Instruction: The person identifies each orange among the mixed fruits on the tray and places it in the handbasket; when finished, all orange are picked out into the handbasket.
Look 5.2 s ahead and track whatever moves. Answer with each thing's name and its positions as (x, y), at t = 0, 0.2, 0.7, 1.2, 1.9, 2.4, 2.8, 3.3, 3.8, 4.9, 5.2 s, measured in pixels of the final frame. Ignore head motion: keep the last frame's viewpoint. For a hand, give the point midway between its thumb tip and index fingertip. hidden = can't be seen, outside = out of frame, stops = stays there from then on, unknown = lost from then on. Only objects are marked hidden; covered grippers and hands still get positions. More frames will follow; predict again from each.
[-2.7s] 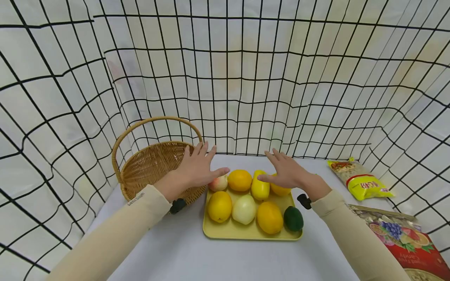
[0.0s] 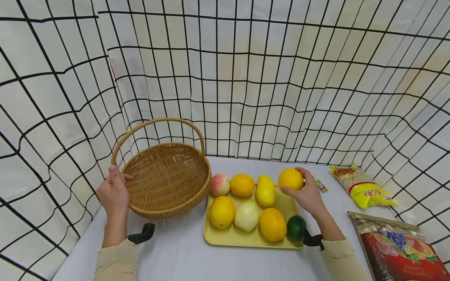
orange: (290, 180) (289, 177) (271, 170) (258, 166) (240, 164) (226, 169) (213, 173) (201, 180) (188, 189) (177, 196) (177, 196)
left hand: (113, 176) (115, 174) (115, 173) (117, 172) (117, 173) (117, 171) (121, 169) (120, 168) (121, 168) stops
right hand: (279, 177) (279, 172) (262, 164) (248, 162) (230, 160) (216, 165) (205, 170) (193, 176) (178, 187) (177, 192) (185, 187)

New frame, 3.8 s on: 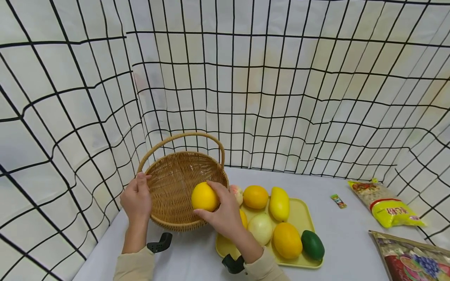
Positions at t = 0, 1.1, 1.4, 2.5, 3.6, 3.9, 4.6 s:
orange: (205, 197) (194, 205) stops
right hand: (192, 195) (190, 201) (199, 196) (236, 189) (224, 205) (222, 210) (222, 218)

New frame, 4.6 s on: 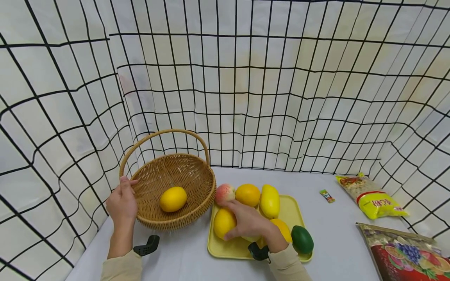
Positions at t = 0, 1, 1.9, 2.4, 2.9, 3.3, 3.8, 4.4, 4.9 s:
orange: (225, 223) (224, 216) (229, 197) (222, 196) (211, 195) (206, 195) (197, 195) (184, 200) (173, 210)
right hand: (212, 218) (212, 212) (220, 192) (214, 192) (206, 190) (198, 190) (186, 191) (174, 195) (163, 205)

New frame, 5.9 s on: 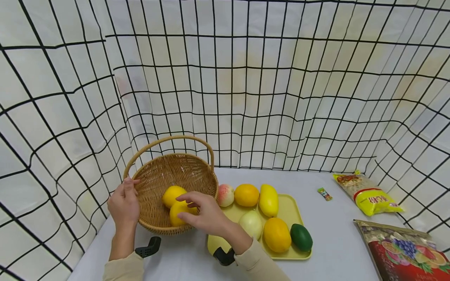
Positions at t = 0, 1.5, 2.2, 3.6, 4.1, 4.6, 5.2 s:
orange: (277, 235) (277, 235) (277, 235) (271, 233) (271, 233) (275, 224) (269, 218)
right hand: (170, 207) (245, 216) (273, 214) (264, 229) (262, 229) (268, 220) (262, 213)

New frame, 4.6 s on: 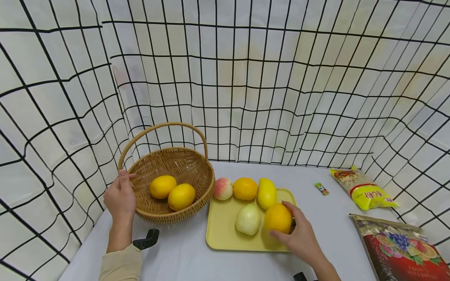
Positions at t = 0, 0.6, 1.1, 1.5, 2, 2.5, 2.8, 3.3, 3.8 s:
orange: (278, 219) (273, 213) (257, 205) (243, 197) (222, 192) (208, 188) (201, 187) (186, 188) (177, 194)
right hand: (267, 215) (261, 207) (246, 200) (232, 193) (213, 186) (199, 183) (192, 183) (175, 184) (166, 189)

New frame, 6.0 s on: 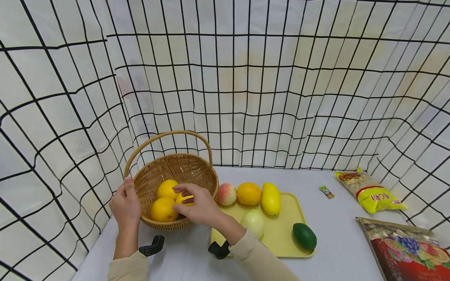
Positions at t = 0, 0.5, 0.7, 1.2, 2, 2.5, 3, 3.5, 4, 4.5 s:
right hand: (166, 197) (189, 192) (197, 191) (220, 182) (244, 179) (244, 183) (240, 186) (240, 189) stops

